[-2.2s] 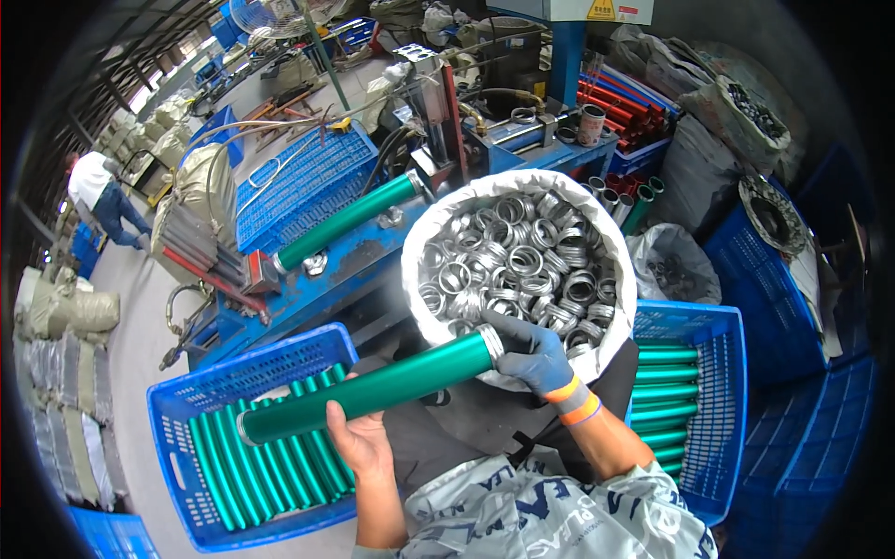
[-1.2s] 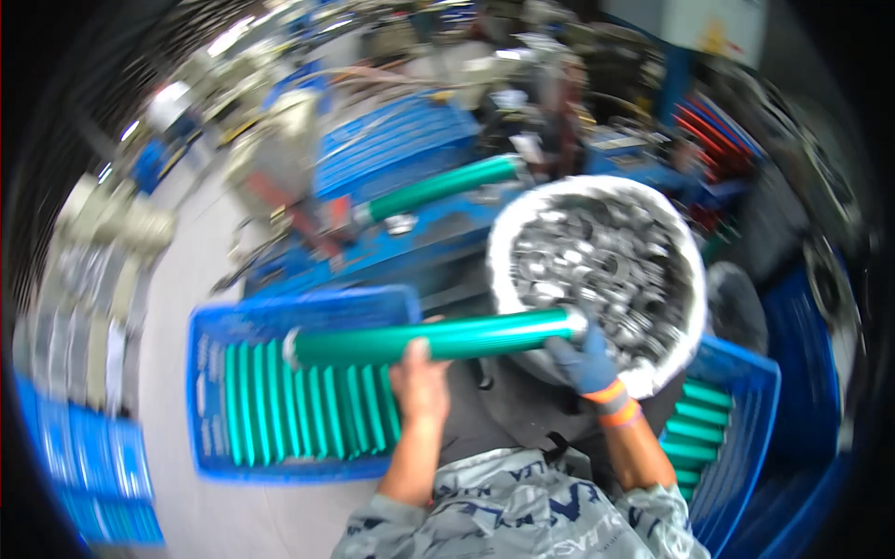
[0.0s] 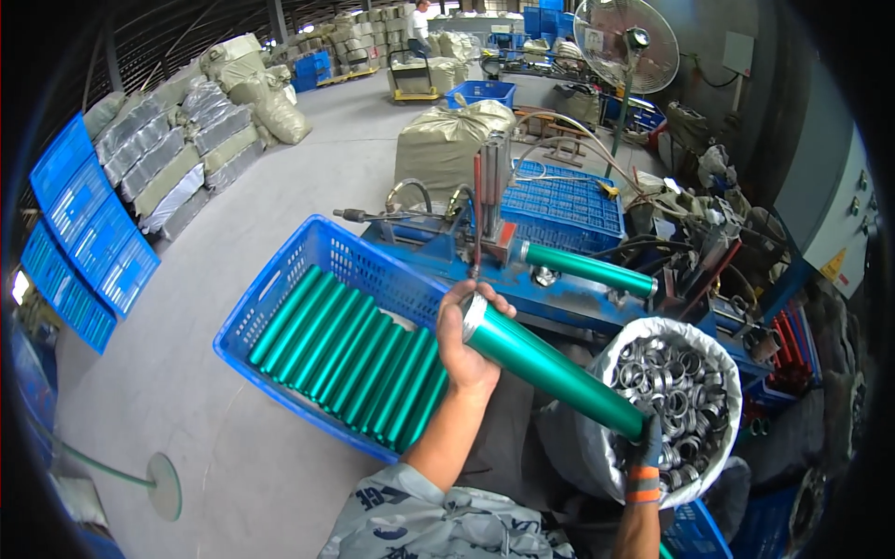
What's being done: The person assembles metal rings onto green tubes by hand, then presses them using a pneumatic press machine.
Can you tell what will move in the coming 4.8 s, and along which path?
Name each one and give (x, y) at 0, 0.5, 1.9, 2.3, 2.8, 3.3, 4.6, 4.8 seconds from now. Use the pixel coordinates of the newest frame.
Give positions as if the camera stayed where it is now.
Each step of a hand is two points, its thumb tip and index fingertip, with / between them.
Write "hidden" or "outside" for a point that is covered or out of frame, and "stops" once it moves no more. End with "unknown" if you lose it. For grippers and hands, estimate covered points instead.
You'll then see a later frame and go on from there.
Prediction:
green metal tube: (590, 268) (590, 268) (798, 344) (794, 462) (788, 447) outside (667, 510) hidden
green metal tube: (557, 372) (541, 361) (620, 272) (604, 257) (602, 261) (591, 251) (618, 261) (618, 261)
silver threaded ring: hidden hidden (679, 298) (662, 276) (659, 282) hidden hidden (671, 281)
left hand: (436, 311)/(471, 279) (435, 314)/(468, 268) (583, 281)/(581, 275) (592, 254)/(584, 263) (590, 258)/(584, 268) (578, 237)/(578, 265) (494, 347)/(487, 336) (443, 377)/(421, 362)
right hand: (657, 418)/(641, 405) (653, 405)/(632, 408) (735, 374)/(752, 356) (744, 483)/(759, 463) (733, 472)/(745, 452) outside (675, 522)/(677, 520) (717, 523)/(727, 517)

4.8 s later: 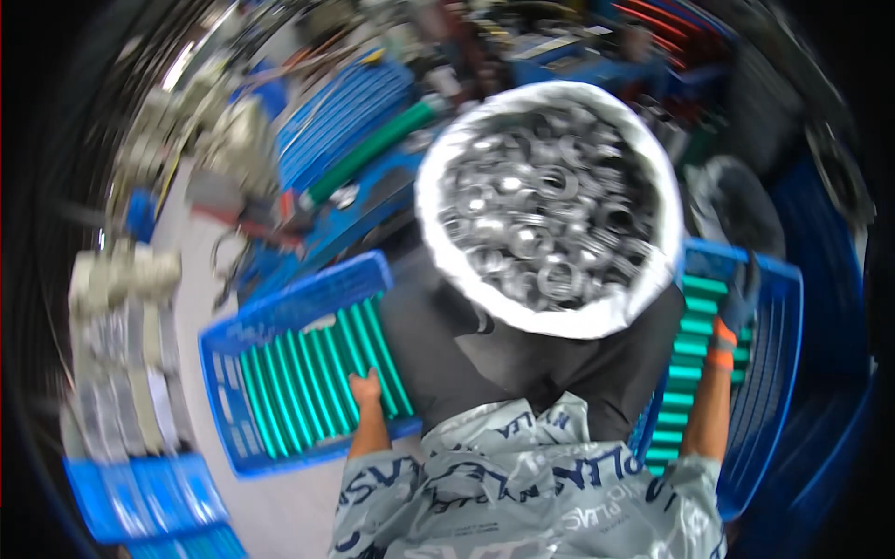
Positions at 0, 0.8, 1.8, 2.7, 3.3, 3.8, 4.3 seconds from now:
green metal tube: (364, 356) (365, 349) (411, 306) (416, 325) (422, 331) (328, 336) (344, 319)
silver threaded ring: hidden hidden (549, 266) (532, 273) (473, 265) (229, 305) (254, 355)
silver threaded ring: hidden hidden hidden hidden hidden (520, 227) (503, 265)
left hand: (390, 357)/(369, 361) (399, 367)/(380, 370) (399, 334)/(391, 296) (422, 352)/(420, 307) (427, 384)/(423, 340) (312, 336)/(335, 308) (338, 328)/(356, 302)
right hand: (758, 274)/(766, 258) (508, 292)/(507, 273) (582, 244)/(545, 224) (513, 294)/(527, 227) (494, 245)/(481, 221) (533, 231)/(516, 237) (503, 283)/(501, 239)

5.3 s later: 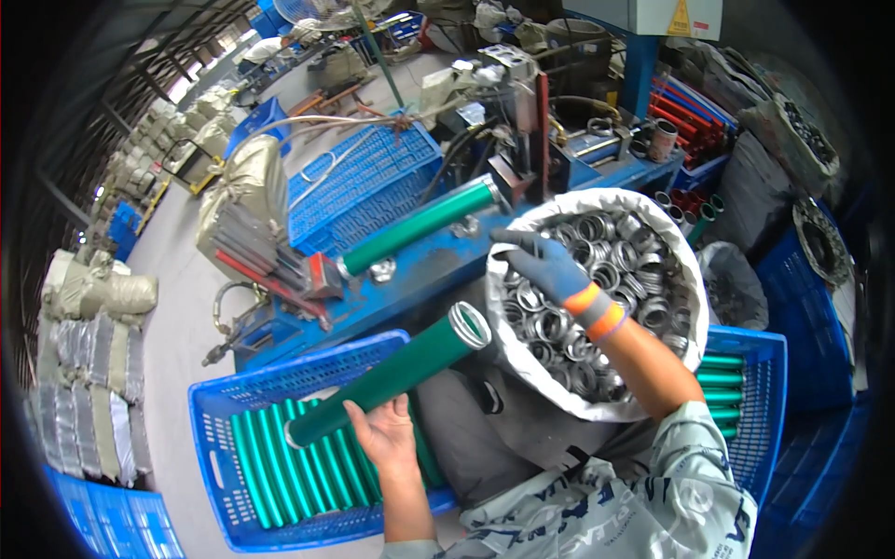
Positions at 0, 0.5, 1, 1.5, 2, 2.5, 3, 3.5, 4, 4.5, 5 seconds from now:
green metal tube: (415, 225) (424, 221) (727, 159) (791, 268) (834, 342) (720, 422) (710, 377) hidden hidden hidden hidden
green metal tube: (389, 380) (366, 386) (415, 222) (412, 226) (438, 226) (394, 224) stops
green metal tube: hidden hidden hidden hidden hidden hidden hidden hidden (399, 421) (368, 421) (410, 388)
silver threaded ring: (492, 189) (500, 185) hidden (827, 150) hidden (772, 407) (757, 379) hidden hidden hidden hidden
silver threaded ring: (294, 435) (277, 438) (317, 269) (332, 271) (359, 262) hidden hidden hidden (318, 274) stops
silver threaded ring: (470, 326) (435, 321) (510, 179) (490, 188) (516, 192) (502, 191) (487, 191) (471, 190) stops
left hand: (347, 404)/(362, 377) (349, 405)/(357, 387) (409, 227)/(408, 226) (407, 217)/(413, 230) (417, 214)/(425, 223) (419, 248)/(427, 254) (427, 294)/(427, 296) (366, 451)/(349, 454) (422, 445)/(403, 451) (403, 441)/(388, 449) (400, 431)/(380, 395)
right hand: (500, 266)/(491, 239) (460, 209)/(448, 189) (689, 248)/(679, 212) (755, 344)/(745, 302) (783, 379)/(781, 359) (707, 420)/(697, 436) (699, 376)/(685, 389) (728, 340)/(728, 326) (599, 374)/(592, 339) (620, 365)/(615, 334) (622, 356)/(596, 338)

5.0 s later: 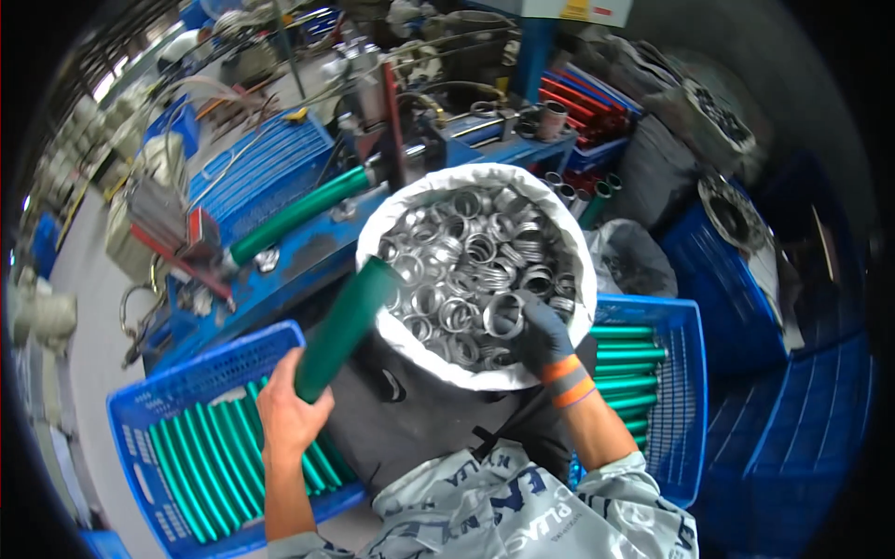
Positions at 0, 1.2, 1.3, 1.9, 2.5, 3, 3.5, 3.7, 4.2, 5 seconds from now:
green metal tube: (331, 342) (397, 388) (397, 387) (400, 374) (359, 380) (374, 375) (360, 372) (350, 370) (312, 347) (270, 353)
silver threaded ring: (229, 259) (229, 259) (229, 259) (229, 259) (229, 259) (229, 259) (229, 259) (229, 259) (229, 259) (219, 239)
silver threaded ring: (372, 175) (372, 175) (372, 175) (372, 175) (372, 175) (372, 175) (372, 175) (372, 175) (372, 175) (377, 154)
silver threaded ring: (505, 316) (509, 336) (509, 337) (446, 320) (230, 379) (235, 393) (230, 404) (224, 405) (220, 394) (196, 408)
silver threaded ring: hidden hidden hidden hidden (510, 331) (504, 343) (484, 332) (475, 327) (393, 287) (321, 279)
left hand: (323, 387)/(303, 348) (385, 415)/(386, 371) (384, 414)/(387, 370) (392, 424)/(378, 386) (311, 381)/(331, 362) (323, 381)/(341, 361) (325, 380)/(335, 360) (325, 377)/(334, 359) (275, 366)/(297, 347) (254, 380)/(268, 363)
right hand: (534, 307)/(508, 294) (493, 362)/(503, 294) (493, 358)/(501, 295) (484, 363)/(482, 351) (533, 331)/(501, 316) (516, 330)/(491, 301) (468, 359)/(484, 294) (462, 348)/(474, 289) (425, 314)/(429, 241) (320, 189)/(307, 168)

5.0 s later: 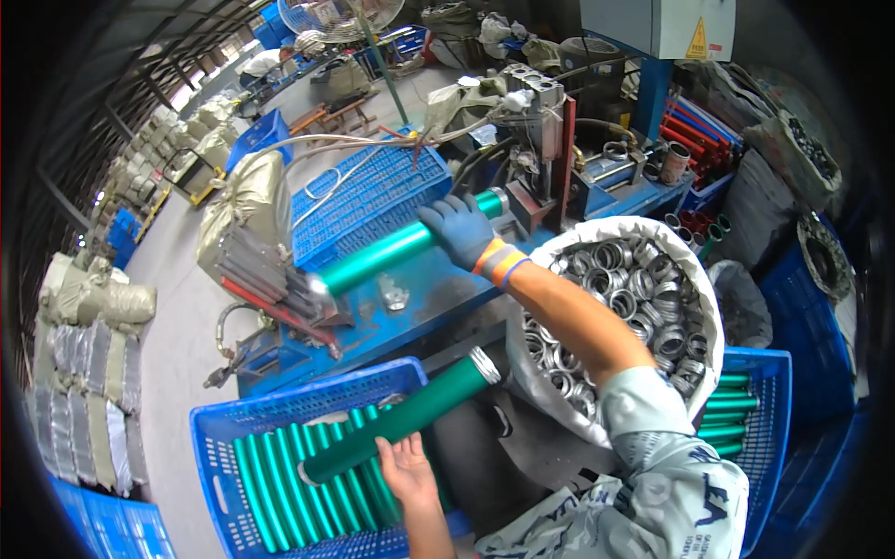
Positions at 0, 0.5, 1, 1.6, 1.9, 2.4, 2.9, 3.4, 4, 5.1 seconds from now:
green metal tube: (408, 242) (787, 232) (777, 334) (811, 440) (740, 483) (723, 422) hidden hidden hidden hidden
green metal tube: (400, 422) (437, 249) (429, 251) (444, 245) stops
green metal tube: hidden hidden hidden hidden hidden hidden hidden (410, 451) (385, 460) (538, 429)
silver threaded ring: (319, 286) (699, 381) (699, 452) (727, 503) (682, 498) (677, 422) hidden hidden hidden hidden
silver threaded ring: (501, 200) hidden (822, 212) (872, 358) (792, 468) (765, 419) hidden hidden hidden hidden
silver threaded ring: (306, 472) (345, 298) (343, 296) hidden hidden hidden hidden (362, 284) stops
silver threaded ring: (485, 366) (524, 207) (515, 212) hidden hidden hidden hidden (527, 210) stops
left hand: (375, 444)/(387, 423) (425, 245)/(432, 247) (423, 250)/(429, 264) (464, 346)/(463, 341) (445, 336)/(440, 330) (462, 384)/(452, 376) (423, 423)/(416, 419) (440, 470)/(420, 473) (419, 482)/(399, 482) (525, 474)/(506, 440)
right hand: (441, 237)/(424, 215) (738, 327)/(733, 269) (749, 408)/(743, 351) (786, 452)/(790, 435) (741, 480)/(733, 486) (711, 424)/(700, 436) (761, 394)/(769, 383) (623, 403)/(626, 365) (634, 406)/(628, 397) (684, 368)/(656, 360)

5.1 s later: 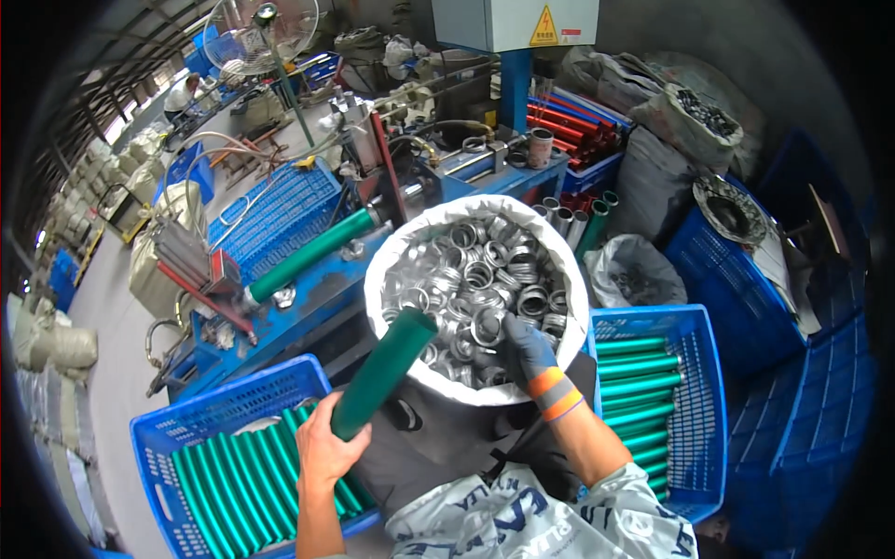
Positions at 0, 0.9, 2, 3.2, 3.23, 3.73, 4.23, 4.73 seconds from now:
green metal tube: (371, 384) (390, 412) (313, 415) (348, 400) (348, 400) (352, 402) (348, 410) (318, 396)
silver threaded ring: (489, 324) (484, 349) (181, 396) (241, 439) (242, 437) (238, 433) (236, 447) (233, 434)
silver threaded ring: hidden hidden hidden (464, 352) (466, 353) (472, 353) (458, 363) (405, 347)
left hand: (368, 427)/(343, 394) (378, 438)/(369, 405) (337, 422)/(323, 391) (312, 411)/(321, 391) (311, 411)/(321, 391) (318, 411)/(324, 392) (324, 417)/(333, 398) (291, 404)/(307, 384)
right hand: (510, 318)/(487, 317) (475, 367)/(467, 318) (490, 335)/(496, 321) (471, 373)/(460, 306) (472, 375)/(463, 303) (481, 345)/(463, 312) (443, 383)/(454, 322) (414, 327)/(412, 281)

